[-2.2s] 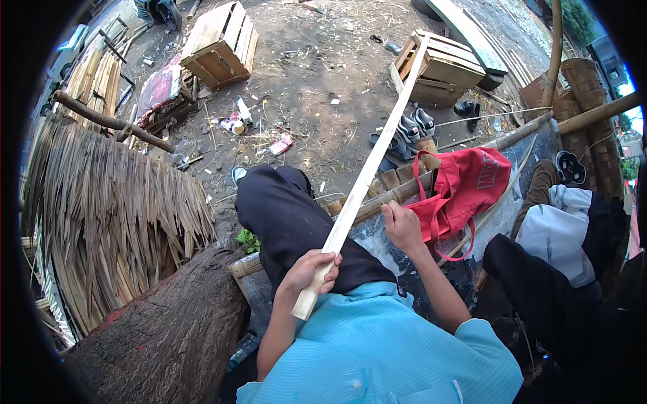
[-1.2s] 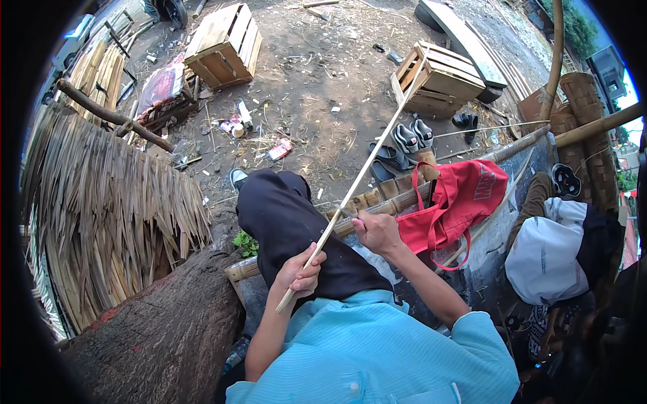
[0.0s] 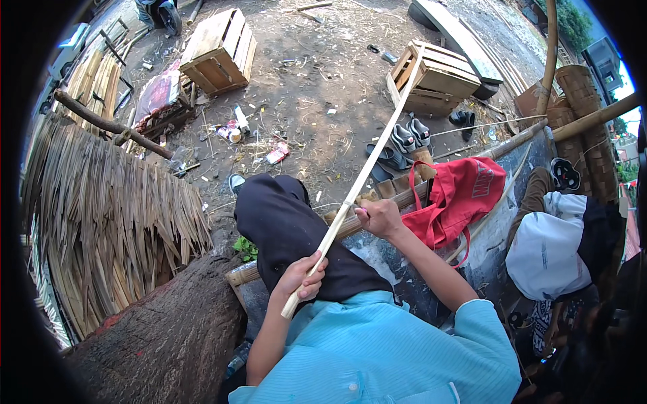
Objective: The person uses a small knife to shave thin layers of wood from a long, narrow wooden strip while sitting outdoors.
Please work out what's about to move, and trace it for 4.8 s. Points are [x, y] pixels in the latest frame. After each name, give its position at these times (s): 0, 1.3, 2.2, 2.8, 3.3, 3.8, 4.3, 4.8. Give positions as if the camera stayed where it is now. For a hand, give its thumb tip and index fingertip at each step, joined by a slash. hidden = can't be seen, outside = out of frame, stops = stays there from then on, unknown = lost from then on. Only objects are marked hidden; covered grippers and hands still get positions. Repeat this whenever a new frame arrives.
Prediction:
small pink-handled knife: [357, 209] [350, 214] [372, 177] [380, 169] [362, 187] [373, 179] [378, 179] [366, 189]
left hand: [316, 247]/[318, 266] [312, 248]/[313, 267] [321, 246]/[322, 268] [321, 252]/[322, 273] [312, 253]/[314, 275] [321, 257]/[323, 277] [327, 260]/[326, 278] [329, 262]/[330, 279]
right hand: [354, 209]/[367, 212] [350, 209]/[362, 212] [371, 176]/[382, 183] [381, 161]/[389, 171] [367, 182]/[375, 186] [374, 176]/[379, 184] [383, 170]/[385, 181] [370, 185]/[373, 193]

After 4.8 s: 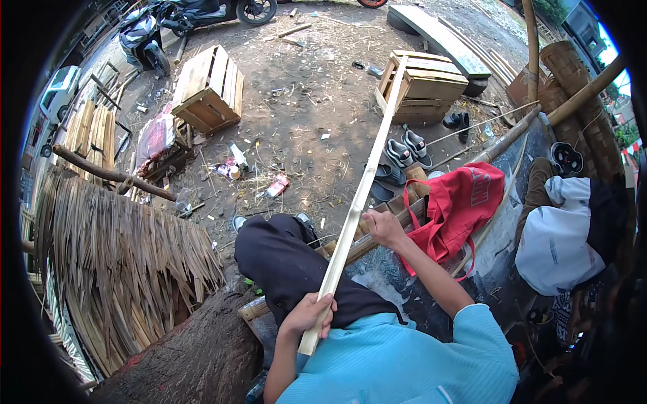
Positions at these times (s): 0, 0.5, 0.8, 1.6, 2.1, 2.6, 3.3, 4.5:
long pale wooden strip: [359, 200] [360, 198] [360, 198] [361, 200] [356, 211] [350, 215] [351, 210] [322, 209]
small pink-handled knife: [363, 214] [371, 199] [368, 201] [367, 208] [348, 286] [340, 280] [379, 224] [358, 258]
right hand: [366, 210]/[371, 216] [370, 201]/[376, 208] [367, 201]/[375, 207] [370, 210]/[373, 218] [350, 286]/[361, 289] [343, 283]/[357, 284] [380, 220]/[389, 228] [358, 258]/[367, 266]

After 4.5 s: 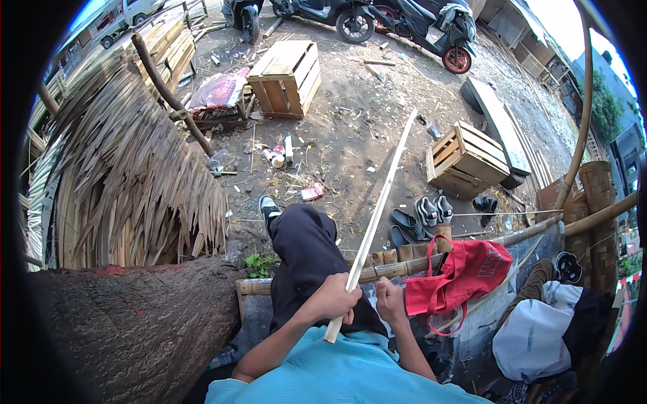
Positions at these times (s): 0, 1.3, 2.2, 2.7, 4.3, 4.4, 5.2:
long pale wooden strip: [374, 222] [334, 159] [285, 166] [300, 184] [275, 110] [280, 120] [261, 34]
small pink-handled knife: [377, 278] hidden [355, 265] [347, 264] [336, 253] [336, 253] [327, 249]
left hand: [360, 288]/[357, 291] [331, 272]/[328, 255] [298, 250]/[299, 256] [314, 255]/[313, 262] [282, 199]/[273, 198] [283, 208]/[274, 206] [283, 146]/[281, 155]
right hand: [378, 278]/[381, 289] [364, 279]/[370, 289] [362, 272]/[367, 282] [352, 270]/[356, 278] [342, 255]/[347, 264] [341, 255]/[345, 264] [333, 251]/[339, 258]

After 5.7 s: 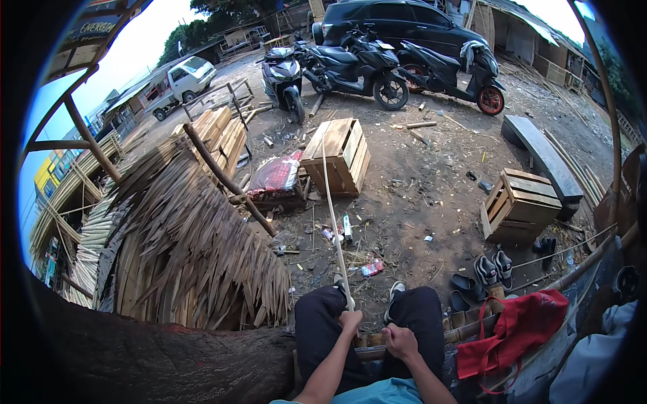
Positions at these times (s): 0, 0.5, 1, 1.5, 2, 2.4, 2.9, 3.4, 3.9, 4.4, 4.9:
long pale wooden strip: [335, 227] [332, 236] [315, 189] [298, 163] [316, 208] [322, 230] [256, 107] [308, 179] [307, 210] [314, 191] [311, 150]
left hand: [356, 307]/[352, 308] [359, 305]/[358, 308] [352, 286]/[358, 297] [339, 270]/[344, 282] [329, 253]/[330, 268] [350, 305]/[347, 309] [311, 219]/[309, 229] [345, 288]/[341, 293] [345, 292]/[340, 292] [338, 283]/[332, 284] [337, 261]/[331, 262]

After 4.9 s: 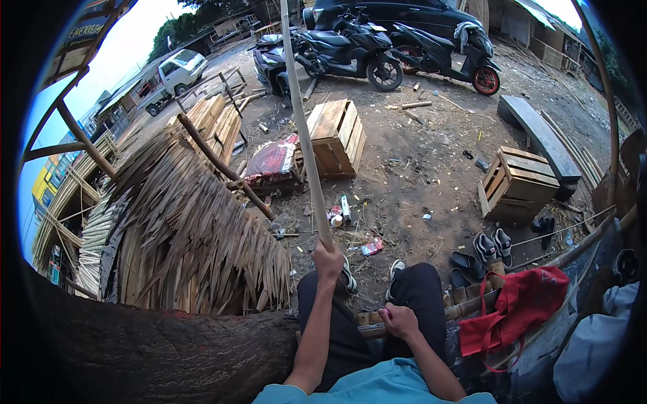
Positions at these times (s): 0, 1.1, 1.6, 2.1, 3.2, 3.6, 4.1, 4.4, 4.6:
long pale wooden strip: [302, 129] [344, 222] [345, 227] [349, 235] [362, 257] stops
small pink-handled knife: [376, 308] [381, 304] [383, 307] [358, 307] [376, 269] [338, 309] [336, 312] [338, 316] [338, 317]
left hand: [333, 239]/[329, 240] [361, 287]/[362, 296] [369, 291]/[370, 298] [374, 308]/[375, 310] [353, 310]/[360, 311] [344, 312]/[351, 313] [345, 314]/[349, 310] stops
right hand: [380, 307]/[389, 311] [383, 304]/[391, 309] [386, 305]/[394, 311] [368, 304]/[380, 305] [381, 270]/[386, 280] [350, 312]/[354, 320] [348, 312]/[353, 320] stops

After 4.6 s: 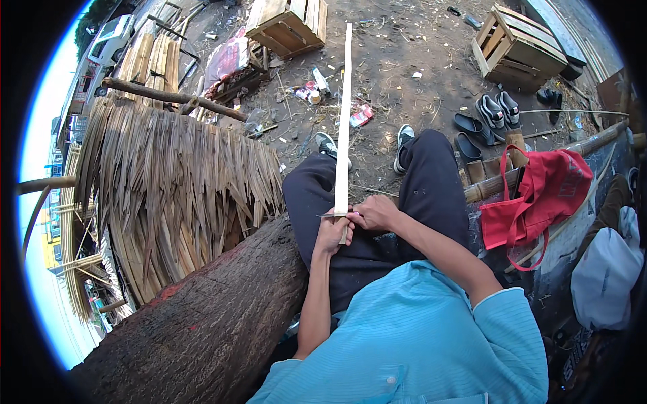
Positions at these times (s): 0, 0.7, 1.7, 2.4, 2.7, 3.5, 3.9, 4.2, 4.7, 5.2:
small pink-handled knife: [337, 215] [335, 212] [336, 213] [342, 190] [338, 209] [353, 162] [340, 194] [351, 172] [344, 190] [350, 174]
left hand: [349, 214]/[351, 206] [344, 220]/[350, 203] [347, 219]/[350, 207] [350, 218]/[353, 202] [348, 217]/[352, 205] [347, 225]/[351, 209] [351, 220]/[354, 204] [357, 225]/[358, 212] stops
right hand: [348, 213]/[361, 213] [349, 212]/[355, 209] [348, 211]/[362, 206] [350, 190]/[369, 187] [349, 205]/[362, 200] [362, 163]/[378, 169] [352, 194]/[367, 194] [356, 175]/[372, 178] [353, 189]/[367, 189] [356, 174]/[373, 177]

